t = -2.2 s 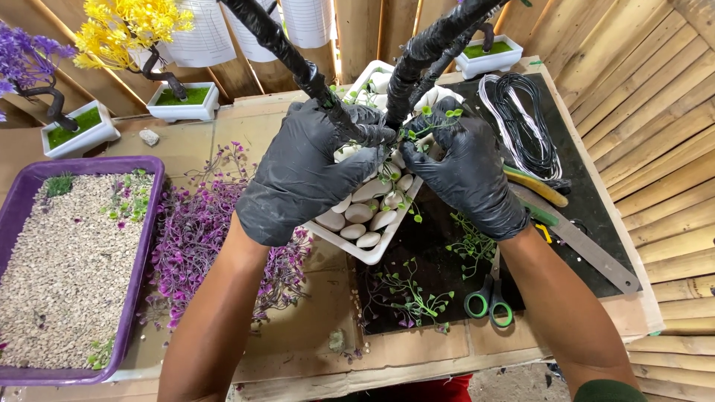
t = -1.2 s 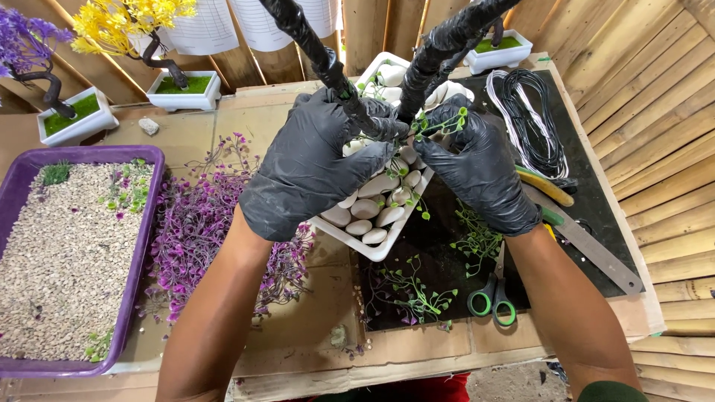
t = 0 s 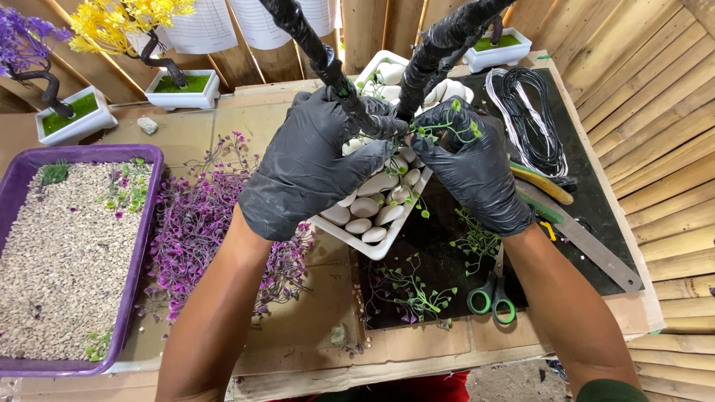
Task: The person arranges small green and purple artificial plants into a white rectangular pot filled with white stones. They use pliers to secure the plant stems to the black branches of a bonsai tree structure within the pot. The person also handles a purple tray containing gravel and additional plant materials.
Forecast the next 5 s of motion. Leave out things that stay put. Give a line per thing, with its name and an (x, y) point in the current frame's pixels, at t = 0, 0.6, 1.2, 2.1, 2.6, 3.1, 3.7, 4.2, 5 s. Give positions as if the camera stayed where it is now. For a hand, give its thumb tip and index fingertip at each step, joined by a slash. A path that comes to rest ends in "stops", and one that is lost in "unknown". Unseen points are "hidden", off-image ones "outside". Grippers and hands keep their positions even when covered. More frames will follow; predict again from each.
right hand: (410, 132)/(419, 122) (419, 129)/(417, 123) (415, 129)/(420, 128) (414, 129)/(419, 127) (415, 130)/(420, 128) (413, 127)/(421, 124) (407, 132)/(411, 123) (457, 135)/(473, 99) (444, 152)/(477, 114)

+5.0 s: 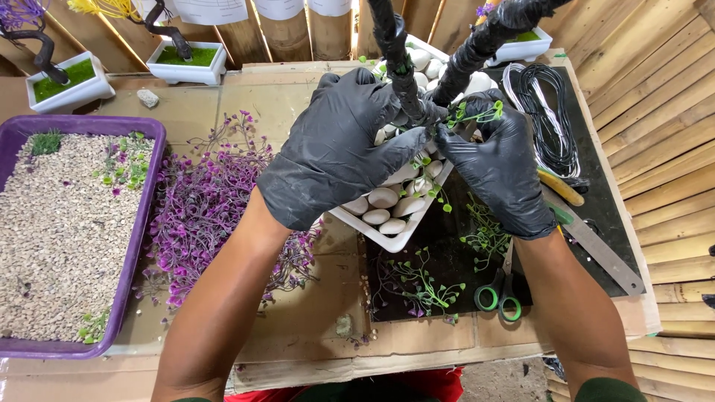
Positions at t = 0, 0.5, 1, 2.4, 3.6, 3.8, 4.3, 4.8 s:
green artificial sprig: (473, 116) (473, 120) (477, 125) (469, 122) (464, 131) (464, 125) stops
left hand: (419, 134)/(429, 92) (423, 138)/(432, 95) (421, 139)/(435, 89) (427, 129)/(442, 103) (400, 120)/(442, 90) (402, 121)/(440, 105) (411, 126)/(438, 109) (400, 119)/(432, 106)
right hand: (458, 146)/(497, 109) (481, 149)/(498, 114) (450, 142)/(488, 114) (441, 140)/(493, 104) (440, 136)/(472, 111) (448, 138)/(487, 108) (457, 135)/(486, 110) (429, 129)/(454, 112)

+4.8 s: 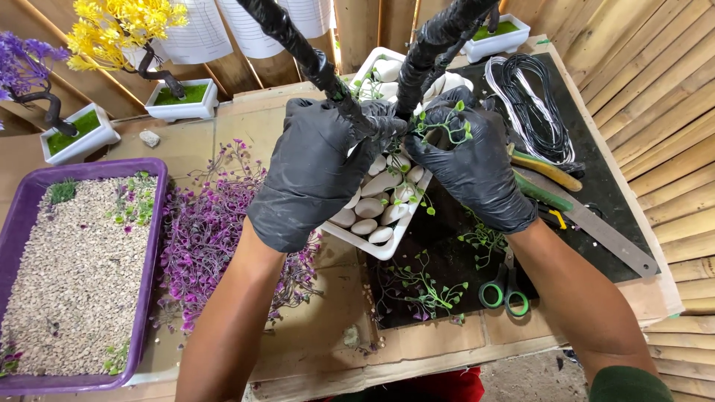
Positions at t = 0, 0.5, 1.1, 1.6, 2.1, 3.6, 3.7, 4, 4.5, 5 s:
green artificial sprig: hidden hidden hidden hidden hidden (444, 226) (453, 226) (419, 276) (415, 252) (437, 237)
small purple artificial sprig: (418, 309) (418, 309) (418, 309) (418, 309) (418, 309) (418, 309) (418, 309) (411, 297) (372, 296) (381, 313)
left hand: (372, 133)/(399, 117) (381, 129)/(403, 117) (349, 146)/(345, 122) (341, 278)/(300, 230) (338, 245)/(317, 189) (397, 294)/(399, 275) (392, 287)/(393, 275) (385, 290)/(382, 283) (329, 294)/(337, 298) (335, 301)/(334, 283)
right hand: (408, 137)/(429, 118) (429, 128)/(431, 108) (534, 130)/(545, 107) (471, 100)/(463, 74) (482, 94)/(481, 89) (472, 253)/(479, 248) (478, 256)/(484, 249) (442, 284)/(451, 283) (462, 271)/(447, 253) (464, 259)/(470, 248)

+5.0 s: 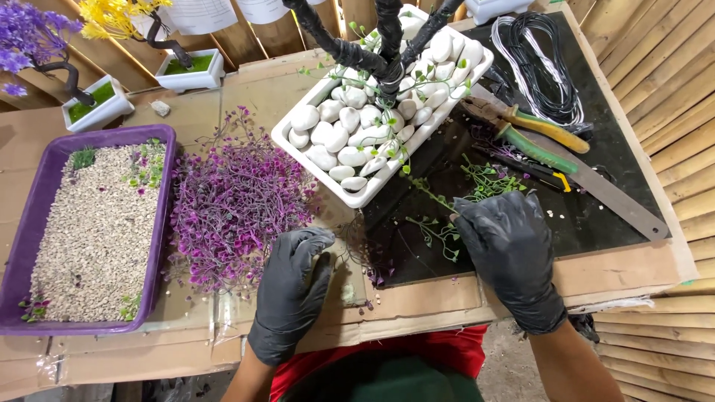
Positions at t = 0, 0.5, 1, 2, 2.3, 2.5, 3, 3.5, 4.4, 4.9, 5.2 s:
green artificial sprig: (430, 194) (410, 225) (385, 248) (376, 247) (365, 238) (365, 237) (351, 227) (337, 216) (369, 195) (346, 120) (346, 120)
left hand: (329, 254)/(328, 237) (335, 239)/(335, 222) (321, 247)/(315, 214) (380, 247)/(384, 246) (387, 241)/(386, 189) (386, 229)/(374, 220) (375, 236)/(359, 196) (365, 207)/(361, 205) (368, 202)/(381, 191) (358, 92)/(356, 105) (370, 86)/(373, 83)
right hand: (457, 215)/(464, 204) (430, 246)/(435, 243) (418, 254)/(408, 238) (395, 247)/(394, 231) (392, 236)/(395, 226) (389, 227)/(389, 220) (385, 203)/(384, 206) (378, 208)/(376, 199) (376, 199)/(373, 180) (483, 42)/(488, 30) (450, 49)/(450, 49)

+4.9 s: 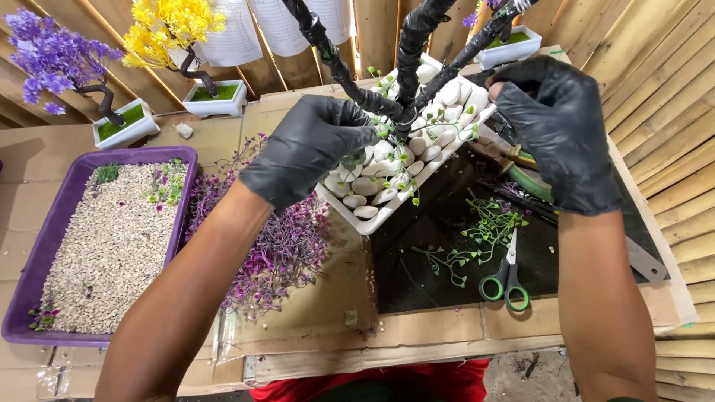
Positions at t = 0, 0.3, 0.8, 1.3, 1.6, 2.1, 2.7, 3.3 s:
green artificial sprig: (363, 154) (362, 153) (365, 154) (367, 150) (369, 147) (371, 146) (366, 132) (366, 132)
left hand: (376, 130)/(373, 142) (386, 124)/(389, 121) (386, 126)/(394, 111) (387, 119)/(393, 109) (385, 118)/(389, 119) (390, 117)/(397, 113) (352, 113)/(352, 102) (302, 159)/(296, 161)
right hand: (490, 91)/(495, 81) (461, 95)/(461, 96) (459, 97)/(458, 99) (448, 96)/(450, 93) (439, 101)/(439, 89) (431, 103)/(436, 91) (472, 75)/(463, 72) (510, 104)/(505, 90)

